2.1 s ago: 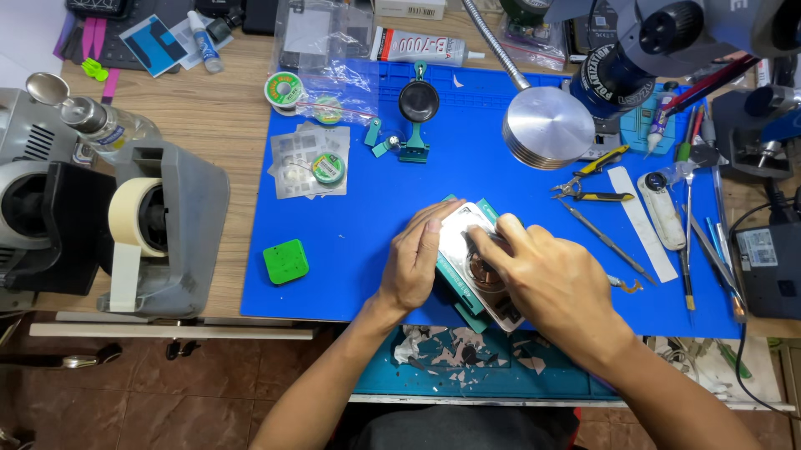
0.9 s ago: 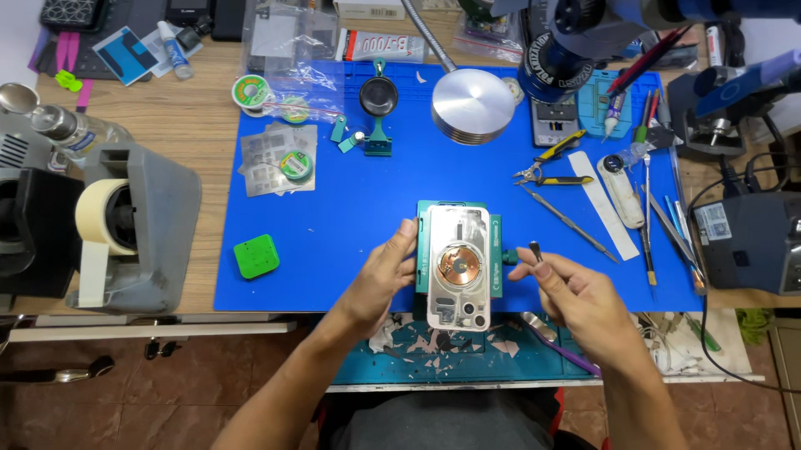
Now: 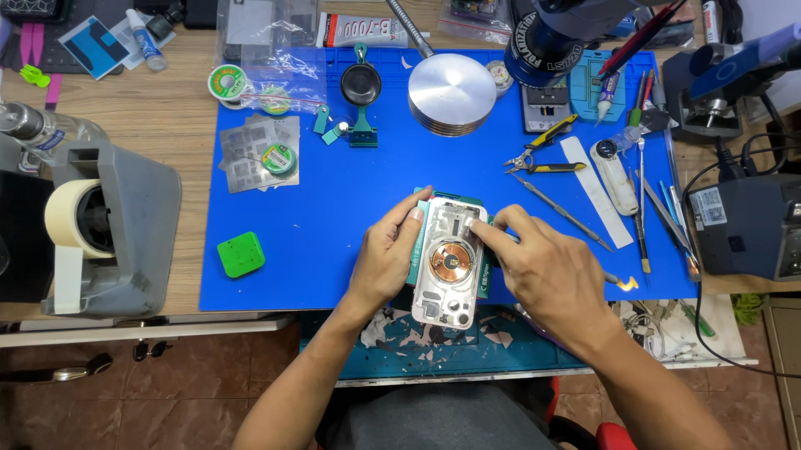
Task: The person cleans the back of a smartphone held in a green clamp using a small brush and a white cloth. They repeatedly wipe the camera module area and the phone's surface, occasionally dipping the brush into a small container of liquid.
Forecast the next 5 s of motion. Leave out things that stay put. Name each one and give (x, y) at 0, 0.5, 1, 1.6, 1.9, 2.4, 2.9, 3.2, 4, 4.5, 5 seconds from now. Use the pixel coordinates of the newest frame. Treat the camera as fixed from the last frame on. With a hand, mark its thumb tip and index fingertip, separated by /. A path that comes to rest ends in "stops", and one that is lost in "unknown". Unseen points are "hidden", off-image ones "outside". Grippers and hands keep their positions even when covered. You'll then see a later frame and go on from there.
smartphone in green clamp: (451, 261) (448, 256) (450, 262) (443, 240) stops
thin metal scraper tool: (538, 250) (538, 242) (537, 269) (522, 302) (554, 260) (534, 237) (535, 237) (533, 237) (531, 242) (533, 244) (532, 233)
left hand: (424, 216)/(439, 192) (415, 211)/(432, 188) (418, 217)/(415, 205) (442, 185)/(461, 185) (411, 178)/(428, 170) (388, 236)/(418, 198) (389, 244)/(418, 200) (391, 248)/(420, 203) (387, 246)/(417, 200) (389, 248)/(417, 200) (393, 257)/(417, 199)
right hand: (500, 240)/(478, 232) (503, 233)/(479, 225) (506, 265)/(510, 235) (491, 298)/(488, 266) (537, 257)/(529, 215) (515, 230)/(482, 209) (507, 227)/(479, 208) (494, 224)/(475, 207) (511, 235)/(480, 208) (509, 234)/(480, 210) (501, 219)/(477, 199)

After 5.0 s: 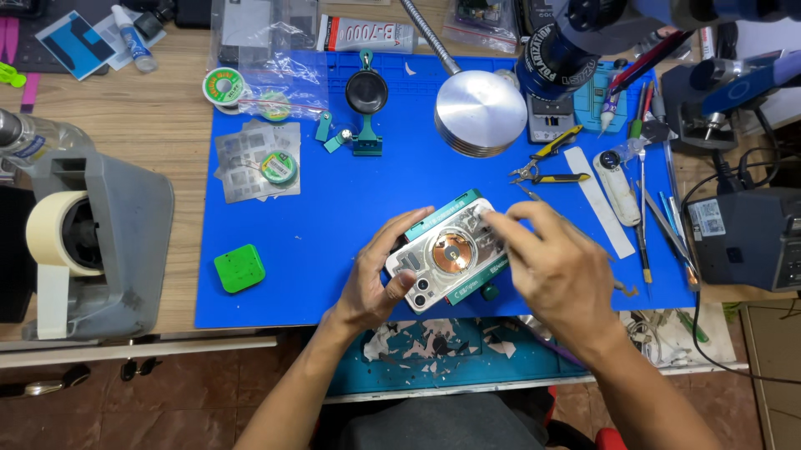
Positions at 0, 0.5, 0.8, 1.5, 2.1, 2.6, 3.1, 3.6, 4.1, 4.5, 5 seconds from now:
thin metal scraper tool: (544, 247) (535, 248) (549, 282) (626, 311) (690, 172) (553, 243) (590, 251) (562, 248) (554, 248) (557, 255) (562, 257)
small clear dropper bottle: (630, 148) (630, 148) (630, 148) (630, 148) (645, 166) (452, 236) (447, 215) (436, 196) (363, 191) (362, 203) (360, 208)
left hand: (408, 276)/(427, 212) (462, 310)/(375, 221) (437, 317)/(386, 187) (466, 378)/(438, 381) (401, 393)/(373, 414) (465, 252)/(476, 216) (458, 225)/(474, 204) (444, 205)/(456, 180) (368, 200)/(361, 176) (367, 212)/(359, 187) (368, 217)/(357, 194)
right hand: (512, 233)/(489, 212) (538, 238)/(514, 224) (546, 265)/(526, 248) (585, 301)/(563, 287) (650, 165)/(661, 167) (518, 249)/(513, 199) (564, 246)/(552, 224) (533, 246)/(509, 229) (534, 238)/(495, 227) (528, 246)/(499, 233) (518, 244)/(505, 233)

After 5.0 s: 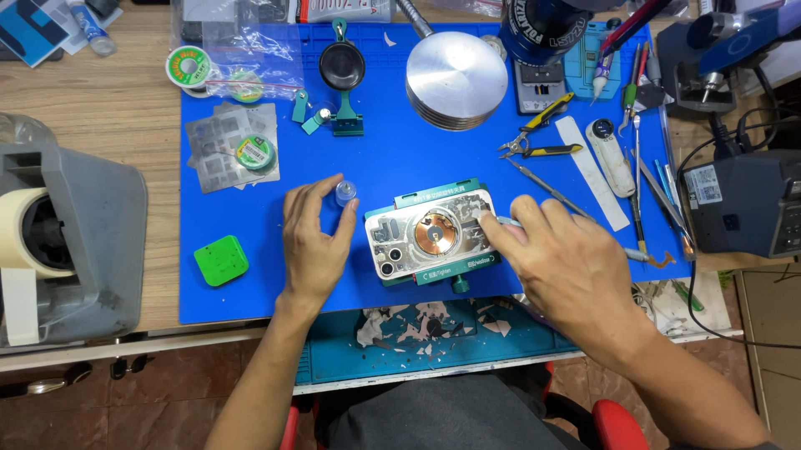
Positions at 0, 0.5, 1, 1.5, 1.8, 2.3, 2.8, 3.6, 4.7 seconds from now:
left hand: (353, 202)/(340, 178) (352, 205)/(335, 176) (346, 209)/(323, 171) (345, 209)/(319, 170) (343, 209)/(317, 169) (341, 211)/(313, 171) (341, 211)/(314, 169) (338, 214)/(314, 170) (335, 216)/(313, 171)
right hand: (509, 223)/(495, 213) (513, 227)/(494, 217) (499, 231)/(484, 217) (497, 229)/(480, 214) (503, 237)/(486, 218) (498, 226)/(482, 212) (491, 216)/(474, 204) (509, 218)/(495, 209) (499, 217)/(485, 204)

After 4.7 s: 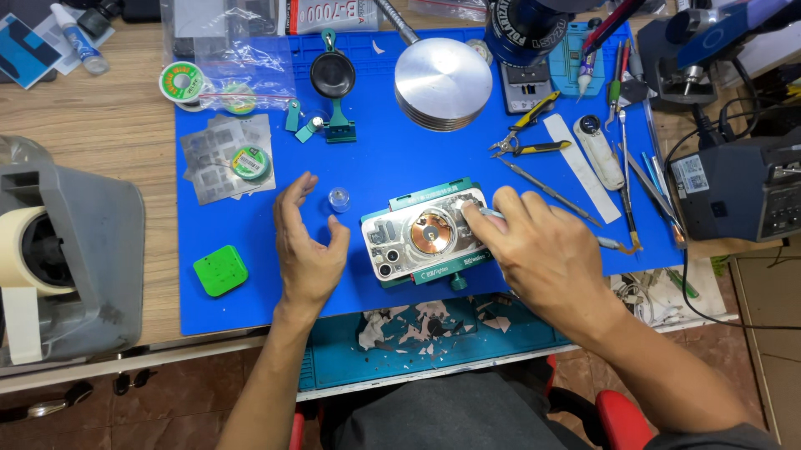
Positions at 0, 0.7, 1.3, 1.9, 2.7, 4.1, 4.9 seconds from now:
thin metal scraper tool: (538, 225) (534, 220) (537, 225) (559, 231) (550, 243) (552, 234) (550, 216)
right hand: (489, 214)/(476, 202) (486, 214)/(469, 201) (492, 218)/(470, 207) (546, 219)/(494, 215) (504, 226)/(494, 215) (498, 218)/(487, 206) (521, 204)/(483, 203)

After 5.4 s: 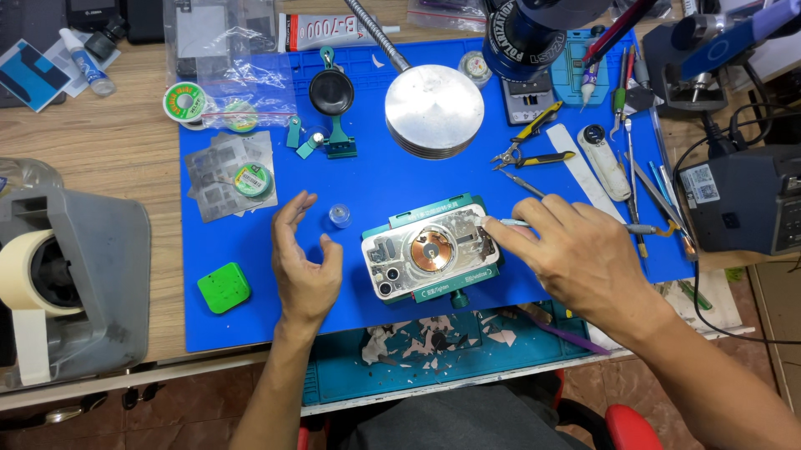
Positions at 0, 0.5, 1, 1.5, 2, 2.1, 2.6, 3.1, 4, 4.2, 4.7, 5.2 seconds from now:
thin metal scraper tool: (563, 225) (566, 219) (564, 210) (559, 206) (555, 202) (554, 201) (545, 201) (556, 235) (523, 365) (503, 372) (512, 375) (522, 380)
small clear dropper bottle: (338, 217) (338, 217) (338, 217) (338, 217) (338, 217) (338, 217) (338, 217) (336, 219) (315, 261) stops
crumpled white cloth: (376, 345) (376, 345) (376, 345) (376, 345) (376, 345) (376, 345) (376, 345) (376, 345) (379, 341) (417, 352) (469, 364) (481, 377)
left hand: (324, 238)/(302, 194) (324, 239)/(302, 195) (325, 238)/(303, 194) (324, 239)/(302, 195) (324, 239)/(304, 194) (325, 238)/(303, 194) (325, 238)/(304, 193) (345, 227)/(332, 203) (379, 352)/(374, 351) (415, 364)/(407, 360) (464, 382)/(467, 361) (476, 400)/(478, 379)
right hand: (535, 220)/(494, 222) (510, 218)/(495, 216) (506, 214)/(488, 213) (501, 211)/(488, 213) (498, 211)/(485, 213) (495, 210)/(484, 213) (488, 214)/(471, 220) (528, 234)/(508, 221) (507, 360)/(488, 351) (487, 375)/(469, 365) (490, 375)/(473, 373) (500, 377)/(477, 373)

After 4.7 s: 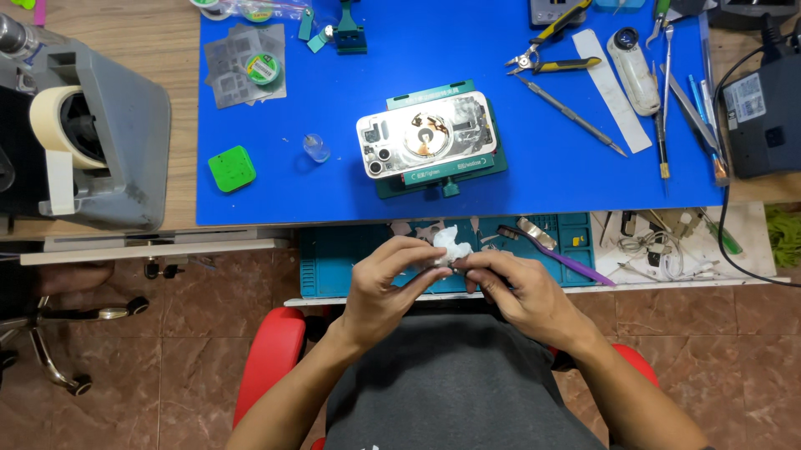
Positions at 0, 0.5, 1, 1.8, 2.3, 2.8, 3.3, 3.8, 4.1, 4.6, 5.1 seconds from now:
smartphone in green clamp: (427, 135) (427, 135) (427, 135) (425, 143) (444, 142) (454, 118) stops
thin metal scraper tool: (494, 270) (506, 281) (559, 225) (525, 94) (556, 128) (538, 199) (549, 169) (551, 166) (541, 165) stops
crumpled white cloth: (448, 246) (457, 255) (403, 262) (389, 265) (379, 266) stops
left hand: (444, 268)/(448, 245) (453, 283)/(454, 259) (401, 276)/(398, 274) (408, 218)/(381, 176) (400, 166)/(413, 146) (417, 79)/(442, 94) (399, 137)/(408, 108) (413, 155)/(407, 106) (438, 167)/(394, 101) (440, 165)/(397, 102) (433, 162)/(401, 102)
right hand: (472, 268)/(456, 265) (484, 277)/(462, 272) (558, 240)/(521, 211) (486, 86)/(476, 77) (547, 115)/(515, 130) (523, 189)/(504, 172) (506, 176)/(482, 165) (501, 180)/(479, 164) (499, 173)/(466, 163) stops

